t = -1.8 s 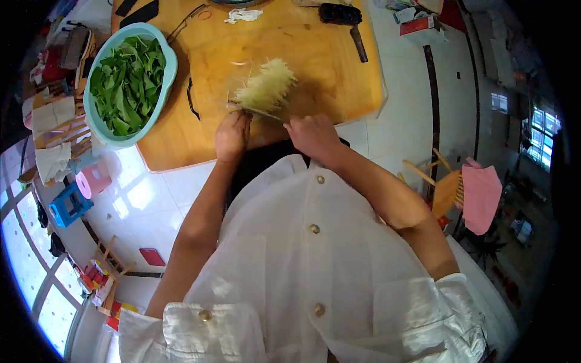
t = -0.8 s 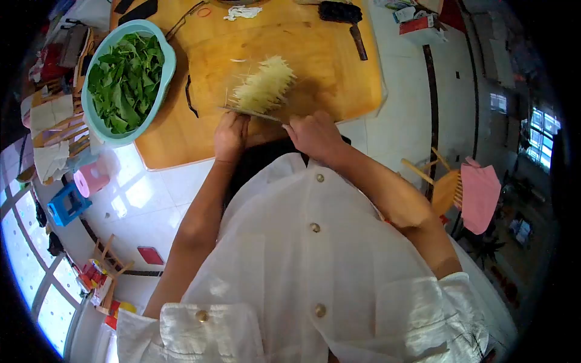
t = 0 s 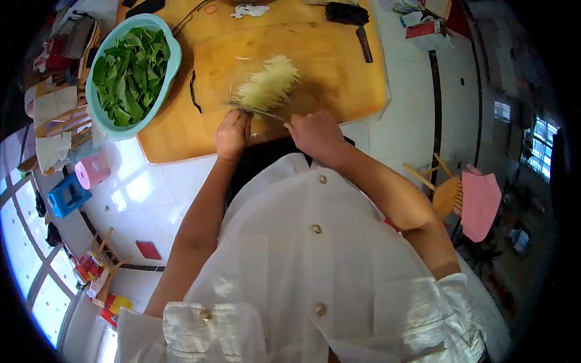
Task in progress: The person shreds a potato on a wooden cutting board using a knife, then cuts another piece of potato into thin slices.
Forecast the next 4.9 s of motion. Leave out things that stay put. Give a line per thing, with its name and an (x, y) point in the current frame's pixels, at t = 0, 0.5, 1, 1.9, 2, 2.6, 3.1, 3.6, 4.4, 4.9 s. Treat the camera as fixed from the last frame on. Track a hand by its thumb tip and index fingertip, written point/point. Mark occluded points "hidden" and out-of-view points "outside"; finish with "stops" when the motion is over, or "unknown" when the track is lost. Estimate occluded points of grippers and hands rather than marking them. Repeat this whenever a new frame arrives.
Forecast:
steel cleaver with black handle: (265, 113) (264, 113) (260, 110) (260, 115) (261, 115) (261, 116) (261, 117) (246, 122) (288, 63) (292, 65)
pile of shredded potato: (269, 84) (269, 84) (269, 84) (269, 84) (269, 84) (269, 84) (269, 84) (269, 84) (304, 52) (306, 53)
left hand: (248, 120)/(248, 118) (253, 121)/(250, 117) (256, 118)/(251, 116) (254, 121)/(250, 119) (254, 121)/(251, 119) (254, 122)/(251, 121) (252, 124)/(250, 122) (237, 139)/(235, 136) (234, 141)/(233, 138) (223, 123)/(224, 117)
right hand: (287, 126)/(301, 130) (288, 125)/(299, 128) (286, 122)/(297, 123) (288, 124)/(299, 126) (290, 122)/(301, 124) (291, 125)/(301, 127) (292, 124)/(301, 124) (276, 130)/(284, 130) (312, 85)/(320, 89) (306, 88)/(309, 95)

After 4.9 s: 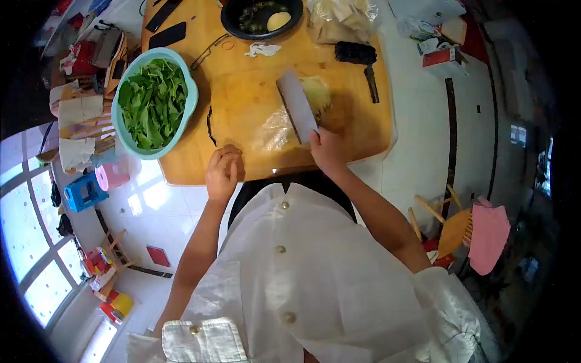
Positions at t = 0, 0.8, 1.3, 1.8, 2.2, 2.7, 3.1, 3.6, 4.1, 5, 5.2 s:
steel cleaver with black handle: (299, 109) (312, 114) (338, 124) (344, 127) (351, 131) (346, 137) (326, 143) (334, 138) (337, 117) (314, 116) (318, 117)
left hand: (233, 161)/(234, 156) (231, 141)/(233, 135) (315, 165)/(326, 133) (319, 137)/(325, 109) (324, 139)/(333, 104) (312, 120)/(316, 92) (323, 142)/(335, 115) (264, 109)/(263, 92) (249, 133)/(249, 116) (243, 135)/(241, 121) (242, 135)/(240, 122)
right hand: (310, 132)/(313, 138) (344, 135)/(350, 133) (355, 135)/(356, 135) (368, 142)/(368, 142) (377, 147)/(378, 148) (376, 151)/(379, 154) (354, 151)/(357, 154) (359, 165)/(362, 161) (363, 127)/(367, 124) (331, 142)/(331, 137) (335, 149)/(335, 148)

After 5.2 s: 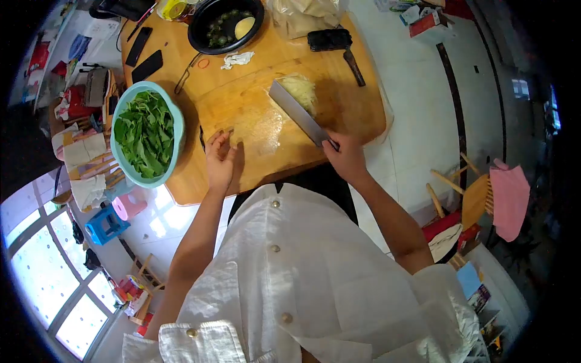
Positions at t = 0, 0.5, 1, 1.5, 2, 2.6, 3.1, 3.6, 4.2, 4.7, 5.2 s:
steel cleaver with black handle: (300, 115) (291, 130) (326, 128) (341, 142) (342, 146) (332, 153) (334, 167) (297, 146) (284, 141) (280, 139) (269, 150)
peeled potato piece: (244, 27) (244, 27) (244, 27) (244, 27) (244, 27) (245, 26) (241, 25) (251, 150) (252, 148) (257, 150) (257, 155)
left hand: (233, 148)/(228, 135) (231, 147)/(226, 135) (293, 154)/(298, 128) (290, 110)/(298, 93) (285, 104)/(286, 84) (242, 25)/(232, 16) (246, 21)/(232, 23) (251, 148)/(248, 145) (257, 163)/(256, 147) (258, 152)/(257, 153) (258, 153)/(256, 153)
right hand: (324, 144)/(325, 142) (327, 153)/(323, 144) (366, 137)/(363, 131) (382, 158)/(379, 150) (379, 161)/(380, 158) (366, 171)/(367, 168) (365, 186)/(367, 184) (326, 160)/(328, 153) (308, 157)/(308, 150) (303, 155)/(312, 157) (300, 165)/(298, 157)

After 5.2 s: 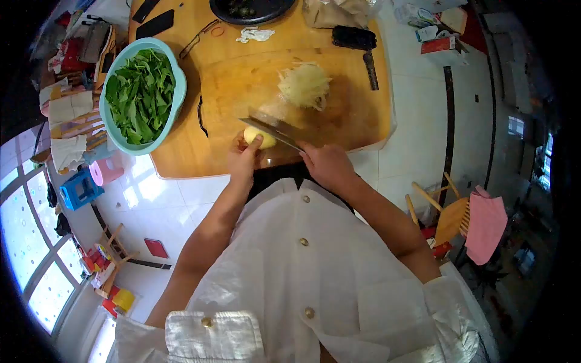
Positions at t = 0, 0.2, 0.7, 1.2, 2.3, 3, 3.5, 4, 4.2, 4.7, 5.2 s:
steel cleaver with black handle: (274, 134) (276, 141) (279, 149) (277, 146) (262, 131) (276, 148) (261, 138) (275, 149) (267, 142) (253, 126) (281, 128)
peeled potato piece: (259, 137) (253, 138) hidden hidden (252, 139) hidden hidden hidden hidden (246, 138) (251, 141)
left hand: (261, 135)/(257, 135) (258, 137)/(256, 135) (258, 139)/(257, 135) (257, 140)/(256, 135) (256, 136)/(257, 135) (260, 139)/(260, 132) (255, 139)/(255, 136) (257, 139)/(259, 133) (257, 138)/(256, 134) (250, 140)/(247, 134) (247, 160)/(255, 139)
right hand: (304, 156)/(303, 147) (310, 163)/(306, 151) (318, 176)/(308, 159) (316, 173)/(306, 155) (295, 152)/(290, 139) (317, 176)/(309, 160) (300, 161)/(292, 146) (318, 176)/(308, 160) (303, 167)/(294, 149) (285, 145)/(280, 135) (310, 149)/(308, 139)

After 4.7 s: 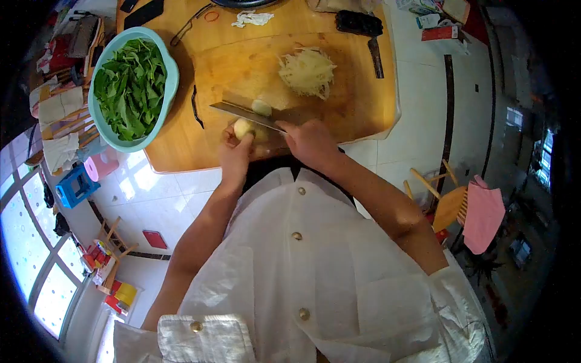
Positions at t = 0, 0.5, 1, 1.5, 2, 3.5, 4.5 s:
steel cleaver with black handle: (252, 117) (284, 120) (285, 147) (294, 157) (306, 153) (291, 132) (264, 122)
left hand: (250, 132)/(245, 125) (247, 153)/(255, 131) (266, 131)/(265, 116) (254, 97)/(259, 93) (256, 107)/(254, 99) (248, 145)/(250, 130) (252, 138)/(254, 126)
right hand: (287, 137)/(281, 126) (315, 142)/(313, 132) (326, 153)/(317, 142) (336, 170)/(328, 161) (342, 172)/(339, 163) (327, 157)/(327, 148) (289, 146)/(296, 140)

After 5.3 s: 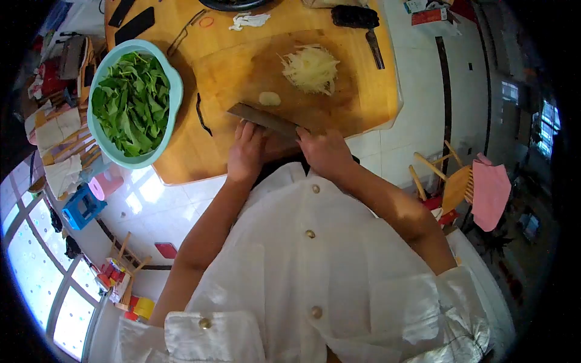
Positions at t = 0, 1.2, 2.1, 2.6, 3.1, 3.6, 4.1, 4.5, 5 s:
steel cleaver with black handle: (268, 121) (265, 128) (264, 127) (269, 133) (257, 124) stops
thin potato slices: (270, 99) (270, 99) (270, 99) (270, 99) (270, 99) (263, 101) (265, 103) (261, 103) (259, 104)
right hand: (302, 145)/(304, 136) (299, 150)/(300, 139) (295, 147)/(300, 142) (307, 160)/(310, 153) (282, 134)/(279, 118) (267, 116)/(269, 114) (278, 106)/(282, 102) (268, 108)/(262, 97) (264, 102)/(262, 99)

